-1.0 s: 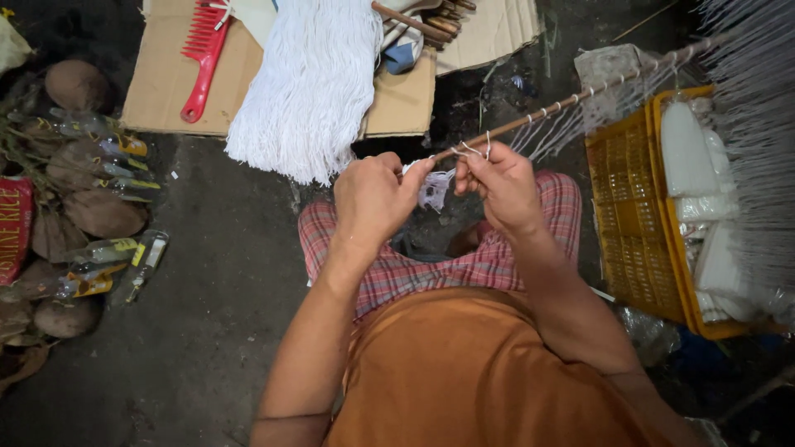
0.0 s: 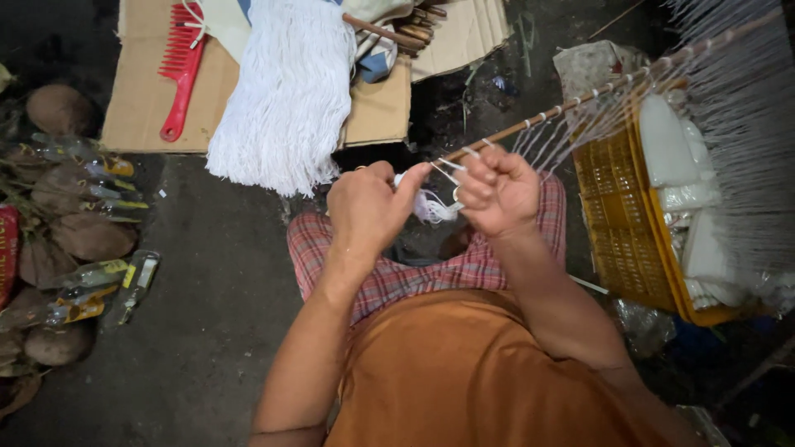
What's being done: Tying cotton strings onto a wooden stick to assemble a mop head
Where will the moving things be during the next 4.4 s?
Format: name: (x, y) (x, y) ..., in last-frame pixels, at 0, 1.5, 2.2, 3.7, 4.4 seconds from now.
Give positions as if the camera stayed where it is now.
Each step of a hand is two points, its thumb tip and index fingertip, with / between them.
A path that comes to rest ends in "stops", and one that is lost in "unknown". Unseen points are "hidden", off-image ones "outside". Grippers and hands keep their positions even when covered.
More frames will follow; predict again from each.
wooden stick with tied strings: (574, 102) (578, 80) (574, 87) (568, 101) (578, 103)
small bunch of white cotton strings: (432, 206) hidden (438, 176) (437, 195) (445, 188)
left hand: (425, 168)/(392, 191) (425, 144)/(412, 138) (422, 177)/(441, 150) (421, 174)/(433, 161) (421, 176)/(433, 163)
right hand: (504, 159)/(501, 169) (433, 265)/(430, 266) (464, 145)/(458, 139) (472, 167)/(465, 160) (497, 150)/(492, 155)

